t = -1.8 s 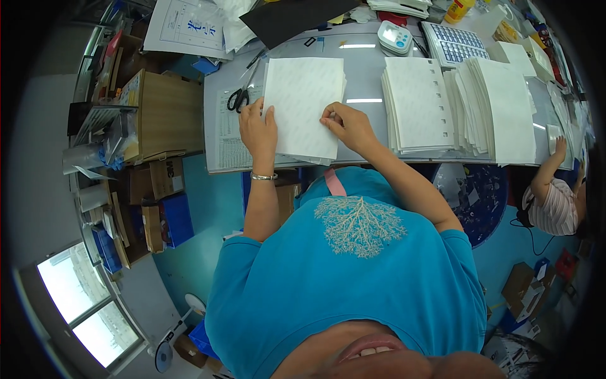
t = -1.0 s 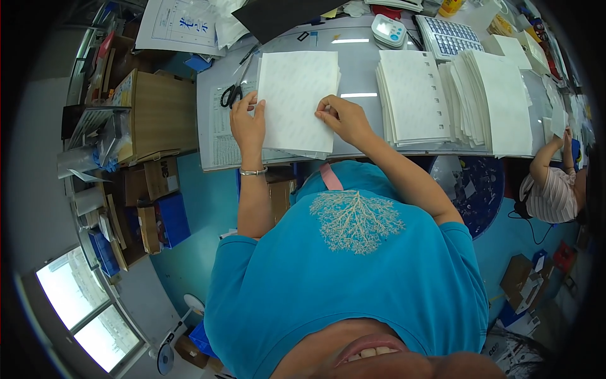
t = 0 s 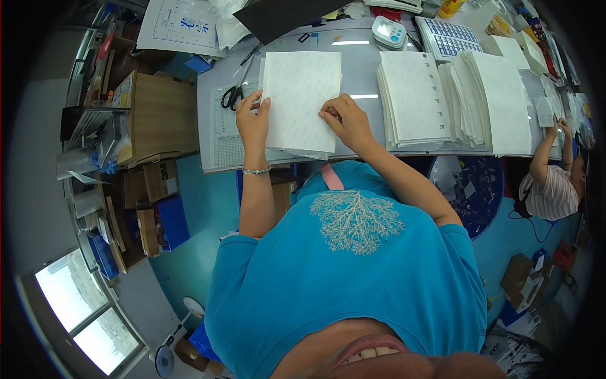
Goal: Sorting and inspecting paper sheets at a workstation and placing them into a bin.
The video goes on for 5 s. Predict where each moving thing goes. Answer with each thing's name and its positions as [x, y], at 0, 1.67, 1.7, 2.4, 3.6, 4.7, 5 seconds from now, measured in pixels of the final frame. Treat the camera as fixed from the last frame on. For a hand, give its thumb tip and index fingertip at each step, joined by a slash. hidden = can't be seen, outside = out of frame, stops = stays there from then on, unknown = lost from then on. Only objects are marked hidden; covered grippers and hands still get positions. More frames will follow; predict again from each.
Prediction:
white die-cut paper sheets: [302, 100] [453, 188] [456, 191] [495, 231] [477, 220] [488, 221] [498, 221]
left hand: [269, 99]/[261, 92] [446, 178]/[440, 163] [450, 182]/[445, 167] [492, 222]/[490, 207] [483, 214]/[479, 201] [493, 221]/[490, 205] [500, 217]/[495, 201]
right hand: [323, 114]/[327, 110] [496, 185]/[488, 173] [495, 189]/[490, 180] [526, 242]/[523, 229] [491, 229]/[490, 224] [497, 227]/[491, 221] [510, 238]/[508, 230]

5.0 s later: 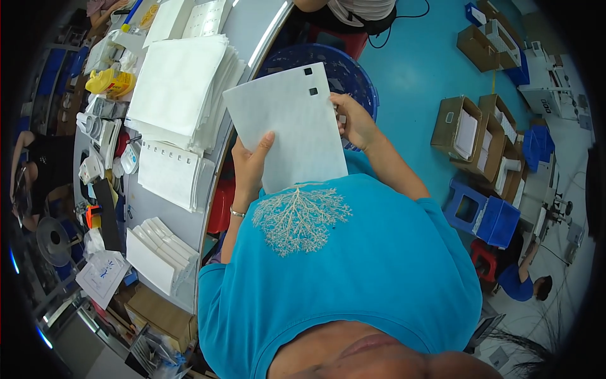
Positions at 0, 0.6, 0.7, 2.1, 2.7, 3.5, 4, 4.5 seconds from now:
white die-cut paper sheets: [290, 126] [284, 132] [284, 134] [283, 129] [284, 129] [280, 129] [280, 128] [275, 130]
left hand: [272, 133]/[264, 124] [263, 137]/[257, 128] [262, 138]/[256, 130] [263, 132]/[259, 124] [265, 138]/[259, 130] [262, 135]/[255, 129] stops
right hand: [337, 101]/[320, 104] [317, 112]/[311, 112] [320, 110]/[310, 115] [318, 128]/[312, 129] [316, 135]/[308, 137] [317, 146]/[314, 141] [316, 153]/[311, 156] [324, 165]/[318, 162]

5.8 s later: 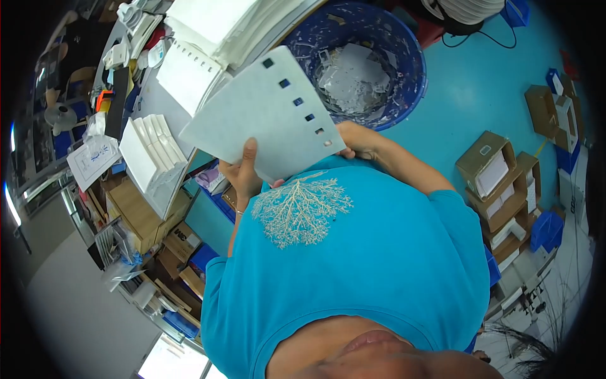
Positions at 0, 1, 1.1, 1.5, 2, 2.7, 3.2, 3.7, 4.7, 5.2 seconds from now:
white die-cut paper sheets: [263, 118] [186, 73] stops
white die-cut paper sheets: [137, 156] [137, 156] [137, 156] [137, 156] [137, 156] [142, 155] [140, 154] [131, 155] [255, 105] [320, 98]
left hand: [252, 139]/[240, 127] [236, 126]/[234, 114] [249, 128]/[250, 114] [240, 140]/[239, 129] [139, 178]/[134, 178] [139, 169]/[137, 169] [135, 169]/[136, 170] [126, 166]/[126, 160] [241, 105]/[244, 91] [299, 99]/[297, 84]
right hand: [324, 141]/[326, 149] [350, 59]/[353, 58] [358, 59]/[358, 54] [368, 64]/[371, 58] [219, 90]/[232, 95] [153, 142]/[167, 137] [152, 141]/[166, 137] [139, 119]/[150, 123] [307, 51]/[307, 47] [372, 56]/[370, 53]

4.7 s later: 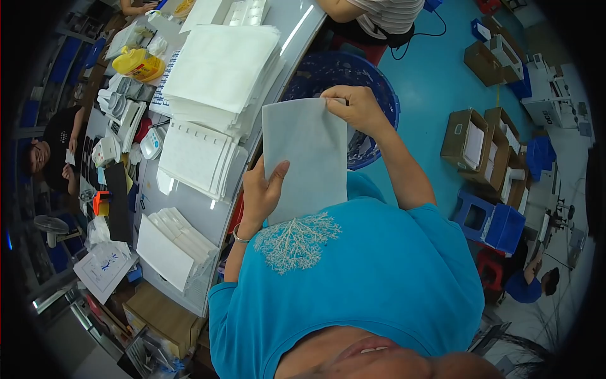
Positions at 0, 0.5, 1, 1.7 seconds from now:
white die-cut paper sheets: [307, 157] [359, 134] [365, 127] [338, 122]
left hand: [288, 163]/[281, 152] [340, 142]/[329, 131] [335, 136]/[327, 130] [313, 123]/[309, 120]
right hand: [329, 100]/[323, 98] [374, 89]/[368, 89] [392, 85]/[378, 80] [384, 96]/[369, 97]

